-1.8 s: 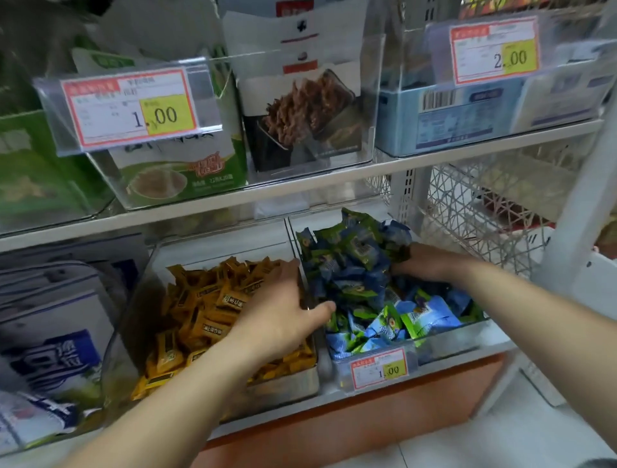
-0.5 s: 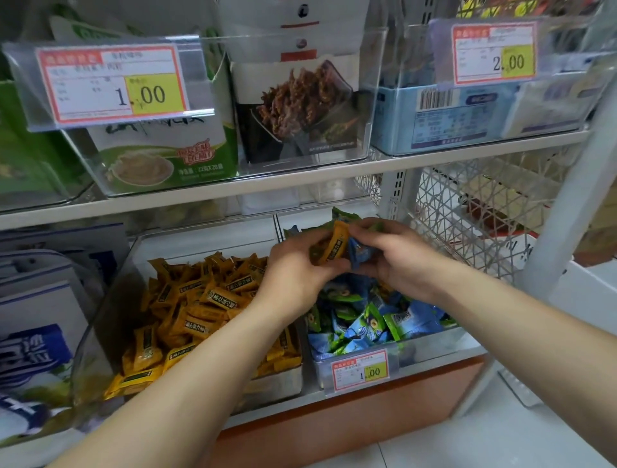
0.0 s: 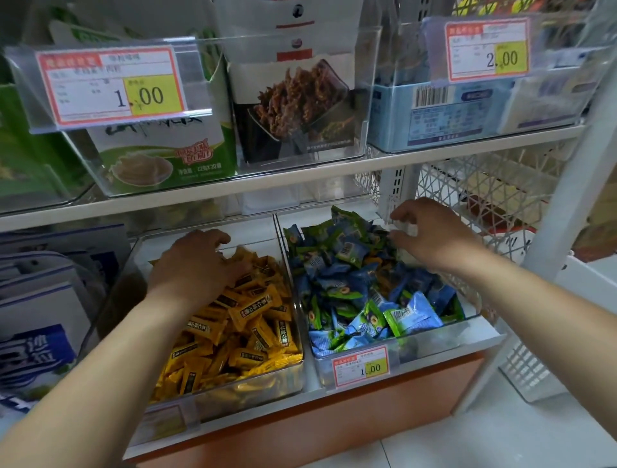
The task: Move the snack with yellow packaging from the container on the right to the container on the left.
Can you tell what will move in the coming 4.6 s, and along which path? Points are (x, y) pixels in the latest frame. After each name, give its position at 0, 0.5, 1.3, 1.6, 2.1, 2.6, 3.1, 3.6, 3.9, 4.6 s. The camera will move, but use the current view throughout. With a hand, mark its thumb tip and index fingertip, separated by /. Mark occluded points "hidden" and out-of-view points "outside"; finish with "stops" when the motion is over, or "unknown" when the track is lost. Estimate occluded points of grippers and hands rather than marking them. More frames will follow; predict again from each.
pair of yellow snack packets: hidden hidden (374, 284) (372, 279) (379, 250) (336, 238) (321, 248) (290, 234) (216, 251) hidden
yellow snack packet: hidden hidden hidden hidden hidden hidden hidden (333, 223) (245, 254) hidden
left hand: (252, 258)/(232, 237) (331, 281)/(321, 251) (362, 306)/(381, 283) (360, 306)/(372, 289) (361, 306)/(368, 288) (357, 254)/(339, 230) (337, 268)/(319, 249) (311, 248)/(300, 247) (246, 262)/(213, 230) (362, 294)/(355, 272)
right hand: (388, 231)/(390, 217) (379, 288)/(367, 264) (372, 308)/(356, 280) (368, 289)/(360, 279) (382, 233)/(382, 231) (357, 215)/(361, 217) (373, 273)/(377, 269) (346, 213)/(345, 215) (249, 251)/(249, 243) (376, 254)/(377, 259)

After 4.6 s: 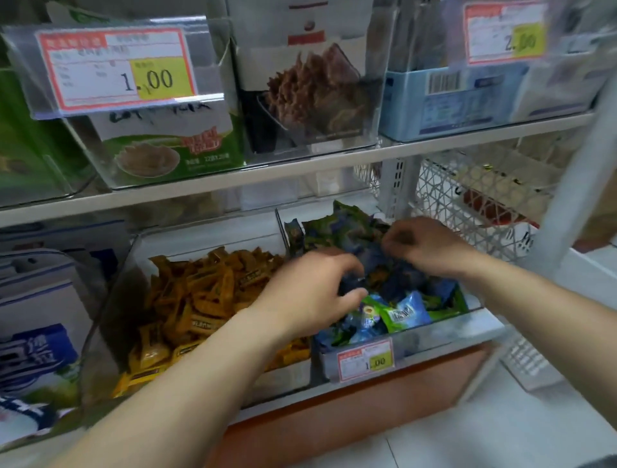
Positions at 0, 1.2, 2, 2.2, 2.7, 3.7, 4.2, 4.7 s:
yellow snack packet: hidden (388, 252) (338, 252) (339, 251) (353, 224) (346, 255) (334, 224) (242, 233)
yellow snack packet: hidden hidden hidden (377, 282) (362, 248) (361, 265) (351, 232) (251, 247)
left hand: (370, 286)/(362, 265) (382, 283)/(366, 271) (348, 260)/(343, 237) (349, 260)/(342, 234) (364, 226)/(358, 216) (360, 259)/(354, 235) (343, 225)/(343, 216) (255, 240)/(247, 221)
right hand: (382, 247)/(384, 252) (395, 241)/(393, 229) (373, 288)/(379, 276) (373, 289)/(376, 274) (370, 226)/(375, 217) (393, 302)/(407, 301) (363, 239)/(373, 242) (323, 242)/(317, 240)

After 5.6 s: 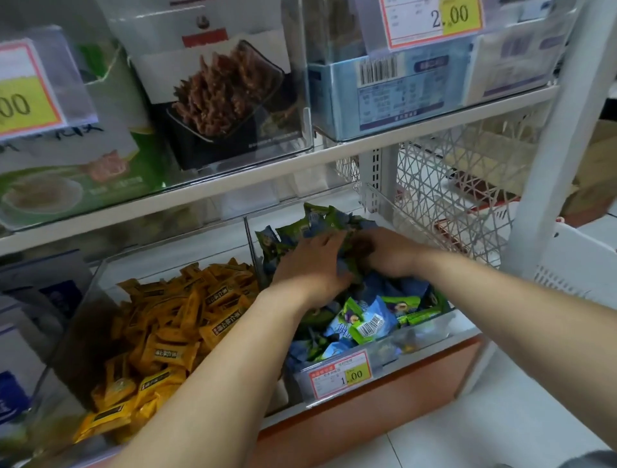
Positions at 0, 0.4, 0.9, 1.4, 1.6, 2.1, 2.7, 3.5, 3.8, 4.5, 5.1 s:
pair of yellow snack packets: hidden hidden hidden (355, 240) (356, 229) (298, 240) hidden hidden hidden hidden hidden
left hand: (352, 272)/(346, 228) (334, 291)/(348, 281) (341, 296)/(349, 284) (341, 294)/(348, 280) (343, 283)/(343, 262) (324, 249)/(316, 225) (248, 259)/(239, 237) (356, 303)/(350, 287) (350, 306)/(349, 287) (359, 298)/(332, 290) (382, 322)/(375, 303)
right hand: (361, 263)/(342, 255) (358, 223)/(351, 214) (331, 269)/(339, 259) (346, 249)/(343, 238) (351, 228)/(345, 218) (313, 221)/(299, 233) (360, 231)/(358, 229) (351, 265)/(355, 278) (349, 271)/(346, 282) (365, 288)/(379, 290) (350, 274)/(328, 264)

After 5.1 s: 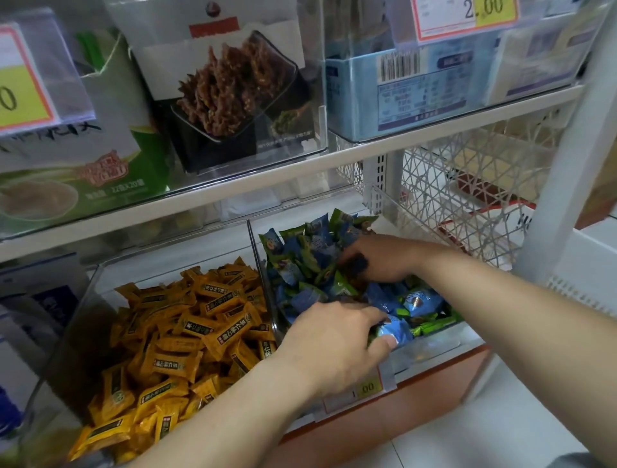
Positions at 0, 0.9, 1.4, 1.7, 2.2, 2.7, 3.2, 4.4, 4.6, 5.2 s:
yellow snack packet: hidden (358, 250) (326, 238) (230, 249) (214, 265) (214, 265) (214, 265) (214, 265) (214, 265) hidden
yellow snack packet: hidden hidden hidden hidden hidden hidden (306, 231) (301, 238) (308, 229) (229, 261)
yellow snack packet: hidden hidden hidden hidden hidden hidden hidden (343, 239) (326, 248) (242, 255)
left hand: (394, 332)/(384, 311) (397, 331)/(384, 301) (353, 246)/(338, 219) (250, 255)/(243, 245) (303, 287)/(298, 253) (302, 289)/(307, 278) (304, 243)/(301, 226) (302, 243)/(303, 237) (302, 237)/(305, 230) (254, 273)/(244, 258)
right hand: (357, 280)/(334, 269) (365, 235)/(363, 230) (342, 229)/(344, 217) (338, 240)/(341, 240) (341, 246)/(332, 239) (335, 252)/(332, 243) (325, 211)/(319, 212) (335, 226)/(349, 226) (322, 232)/(329, 230) (312, 267)/(314, 266)

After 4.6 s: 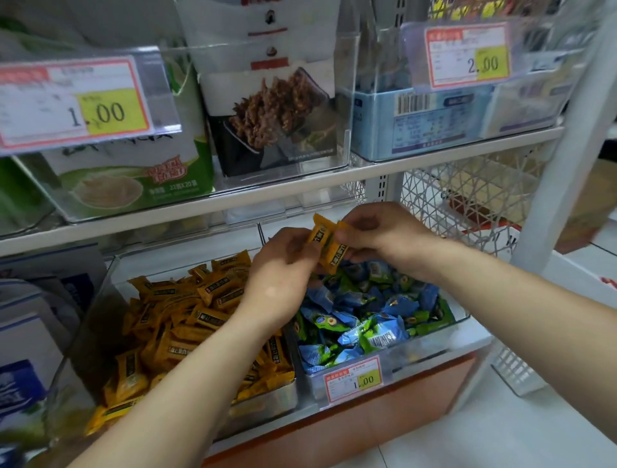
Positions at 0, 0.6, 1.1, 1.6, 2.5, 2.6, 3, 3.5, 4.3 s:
yellow snack packet: (320, 234) (247, 259) hidden hidden hidden hidden hidden hidden hidden
yellow snack packet: (335, 252) (259, 254) hidden hidden hidden hidden hidden hidden hidden
left hand: (314, 241)/(317, 234) (269, 271)/(260, 257) (339, 253)/(331, 238) (393, 264)/(381, 253) (375, 261)/(375, 254) (370, 266)/(364, 267) (383, 256)/(365, 244) (390, 263)/(372, 252) (389, 269)/(377, 265)
right hand: (334, 237)/(338, 236) (322, 269)/(324, 268) (421, 239)/(424, 216) (425, 250)/(413, 225) stops

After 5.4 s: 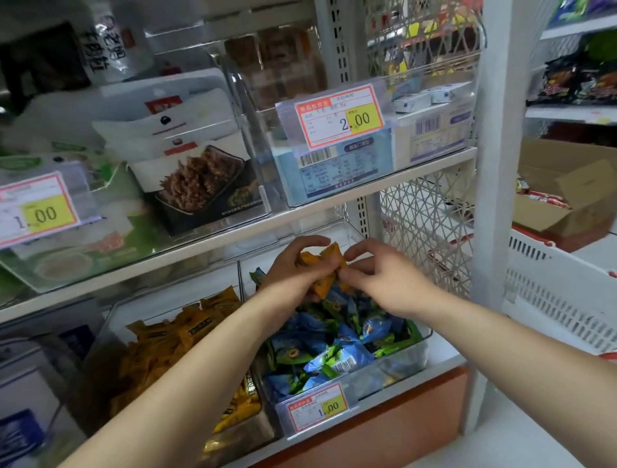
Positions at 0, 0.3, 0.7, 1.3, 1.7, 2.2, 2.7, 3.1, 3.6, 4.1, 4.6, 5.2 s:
small bunch of yellow snack packets: (324, 267) (262, 292) hidden hidden hidden hidden hidden hidden hidden hidden hidden hidden
yellow snack packet: hidden hidden hidden (351, 278) (353, 282) (350, 276) (352, 253) (276, 280) hidden hidden hidden hidden
left hand: (340, 256)/(333, 245) (280, 282)/(273, 272) (198, 311)/(191, 283) (356, 264)/(351, 255) (354, 276)/(355, 276) (356, 287)/(360, 278) (352, 242)/(347, 238) (295, 285)/(293, 274) (189, 303)/(182, 286) (257, 321)/(245, 296) (253, 325)/(246, 287) (252, 325)/(246, 289)
right hand: (339, 271)/(343, 260) (283, 306)/(270, 288) (307, 286)/(300, 275) (388, 268)/(382, 249) (391, 269)/(380, 260) (390, 271)/(380, 260) (372, 260)/(371, 228) (293, 281)/(293, 286) (291, 296)/(282, 288) (269, 322)/(263, 299) (289, 285)/(292, 271) (308, 297)/(306, 285)

